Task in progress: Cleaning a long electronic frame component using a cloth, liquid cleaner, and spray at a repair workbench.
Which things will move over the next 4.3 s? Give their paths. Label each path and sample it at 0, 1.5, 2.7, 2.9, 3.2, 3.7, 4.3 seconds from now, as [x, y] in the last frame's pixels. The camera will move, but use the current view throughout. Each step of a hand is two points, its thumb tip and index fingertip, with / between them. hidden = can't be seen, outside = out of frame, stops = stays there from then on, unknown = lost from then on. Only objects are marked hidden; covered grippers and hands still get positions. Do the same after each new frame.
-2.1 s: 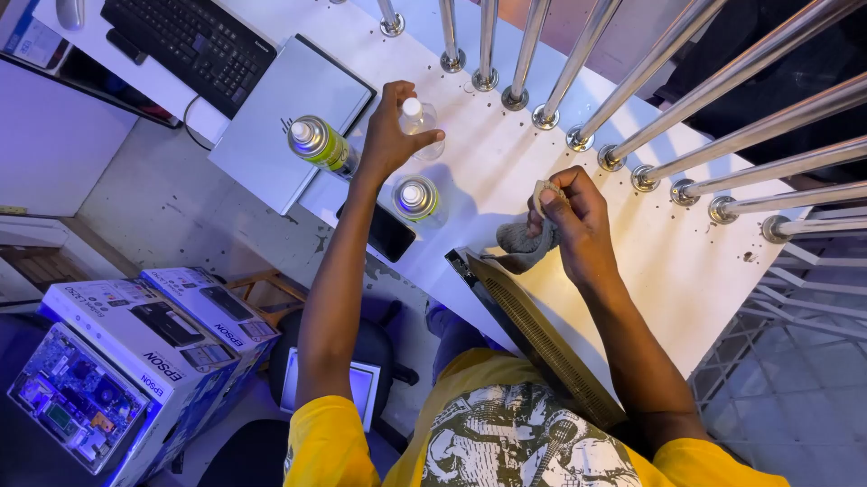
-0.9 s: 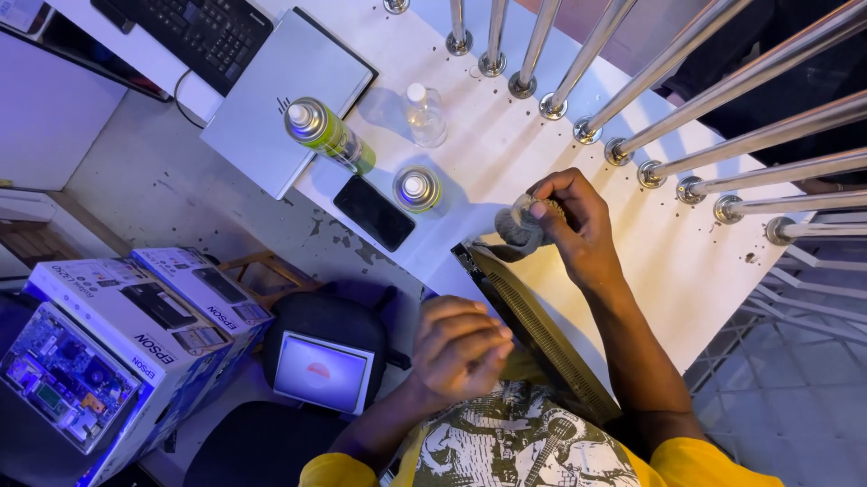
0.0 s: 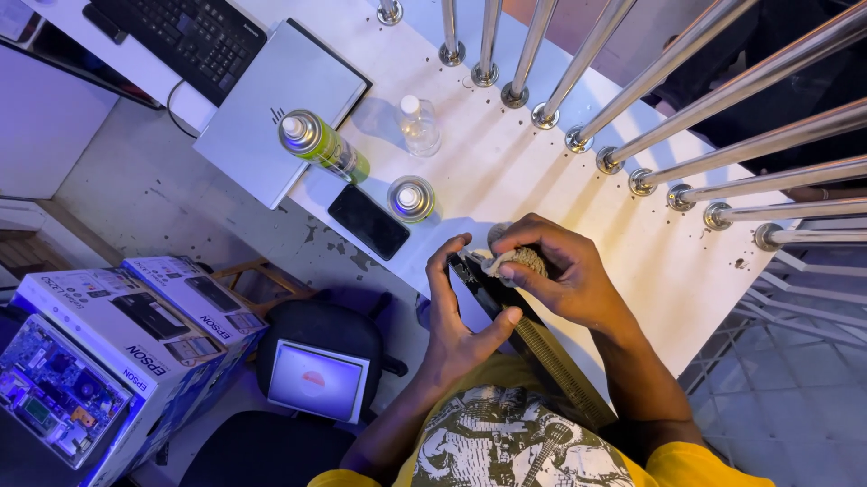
grey cleaning cloth: [515, 261] [518, 231] [500, 234] [494, 226] [514, 230] [495, 223] [490, 227]
long black electronic frame panel: [534, 338] [536, 335] [530, 349] [531, 357] [531, 353] [530, 352] [524, 351]
left hand: [520, 314]/[461, 242] [524, 308]/[471, 224] [517, 322]/[461, 230] stops
right hand: [501, 267]/[496, 248] [469, 251]/[476, 257] [458, 258]/[460, 262] [469, 272]/[471, 278] [452, 260]/[457, 264] [467, 272]/[471, 280] [462, 272]/[473, 278]

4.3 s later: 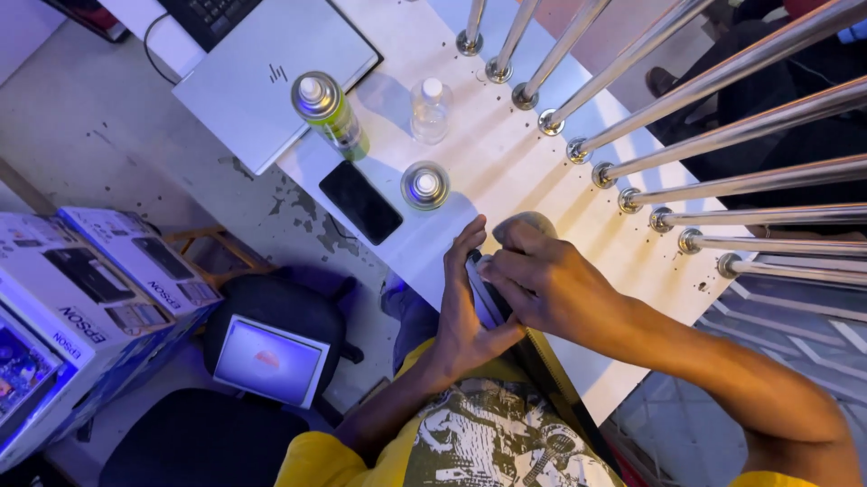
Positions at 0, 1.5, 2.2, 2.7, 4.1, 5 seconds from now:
grey cleaning cloth: [520, 233] [550, 237] [538, 238] hidden hidden hidden
long black electronic frame panel: [539, 357] [546, 367] [562, 385] [559, 384] [550, 371] [548, 368]
left hand: [533, 322]/[485, 229] [526, 317]/[483, 232] [543, 327]/[487, 234] [530, 322]/[477, 238] [492, 280]/[486, 272] [486, 267]/[481, 271]
right hand: [487, 273]/[496, 280] [487, 274]/[488, 275] [484, 263]/[480, 266] [483, 258]/[489, 262] [506, 241]/[482, 249] [500, 237]/[475, 237]

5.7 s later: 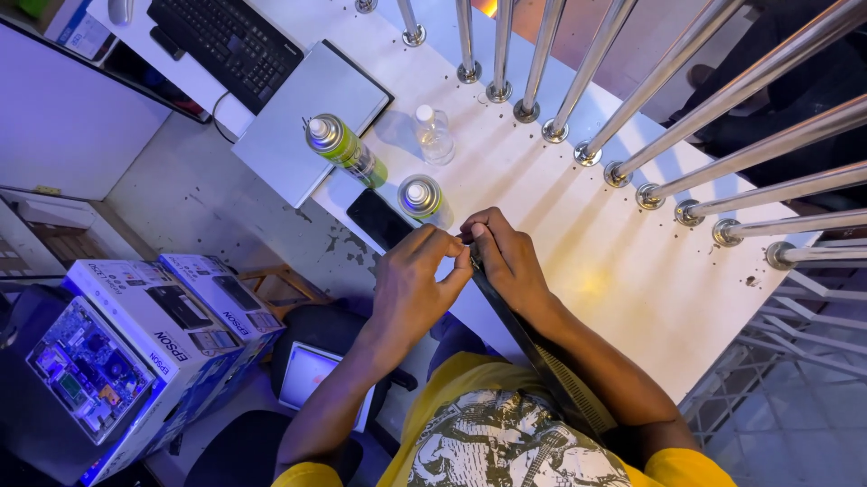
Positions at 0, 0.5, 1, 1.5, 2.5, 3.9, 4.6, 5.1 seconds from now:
long black electronic frame panel: [534, 348] [534, 356] [533, 356] [531, 354] [522, 361] [509, 355] stops
left hand: [463, 248]/[456, 257] [460, 254]/[451, 264] [460, 260]/[452, 267] [445, 247]/[442, 248] [456, 275]/[449, 269] [450, 277]/[444, 270] [441, 261]/[433, 268] [424, 259]/[439, 257]
right hand: [479, 225]/[464, 231] [477, 228]/[464, 230] [474, 227]/[461, 231] [475, 230]/[462, 233] [467, 231]/[454, 238] stops

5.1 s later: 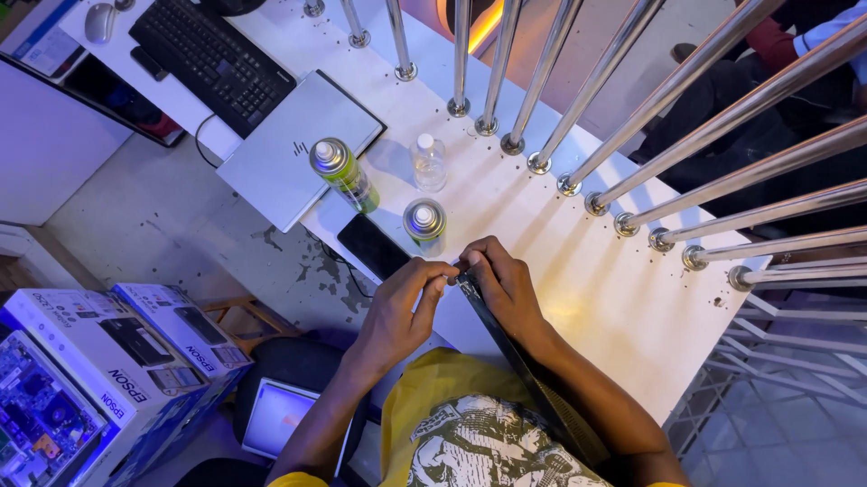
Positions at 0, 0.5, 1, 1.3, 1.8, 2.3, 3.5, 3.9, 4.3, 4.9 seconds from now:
left hand: [440, 276]/[455, 274] [434, 284]/[438, 273] [457, 277]/[456, 286] [454, 274]/[454, 281] [455, 285]/[451, 265] [457, 278]/[456, 279] [471, 279]/[467, 281] [464, 274]/[466, 279] [463, 274]/[461, 283] [449, 275]/[459, 269]

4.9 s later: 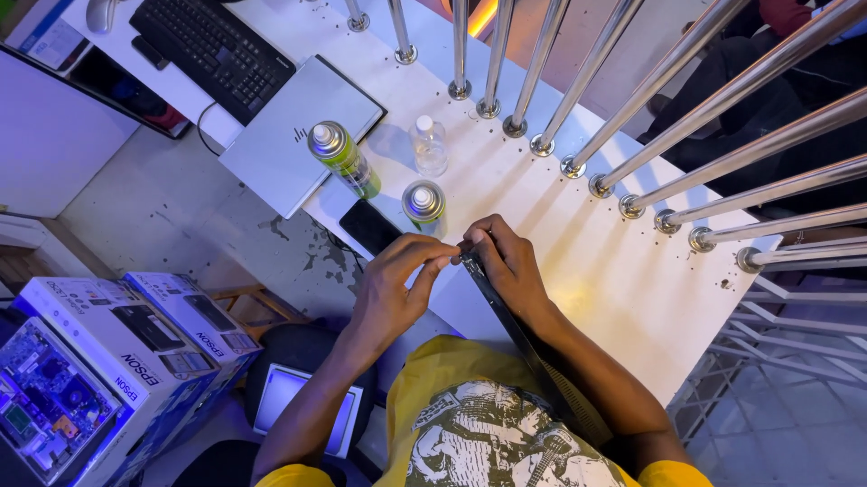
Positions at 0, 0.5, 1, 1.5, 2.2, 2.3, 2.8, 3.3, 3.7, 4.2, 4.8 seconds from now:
left hand: [448, 255]/[457, 249] [459, 250]/[455, 257] [462, 250]/[458, 258] [488, 277]/[475, 265] [481, 268]/[472, 265] [480, 269]/[473, 269] [469, 253]/[471, 260] [474, 263]/[469, 270] [479, 265]/[472, 270] [482, 273]/[475, 264] [479, 258]/[474, 265]

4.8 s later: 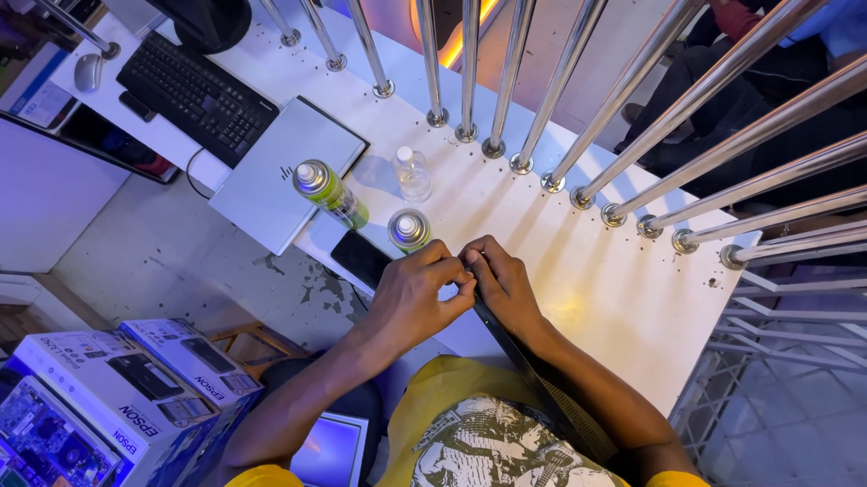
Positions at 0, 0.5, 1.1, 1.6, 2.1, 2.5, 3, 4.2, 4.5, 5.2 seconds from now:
left hand: [464, 279]/[460, 287] [460, 274]/[459, 281] [460, 277]/[466, 271] [458, 274]/[459, 281] [466, 279]/[463, 280] [462, 276]/[462, 281] [460, 276]/[459, 282] [465, 271]/[465, 274] [456, 264]/[469, 262] [454, 276]/[469, 269]

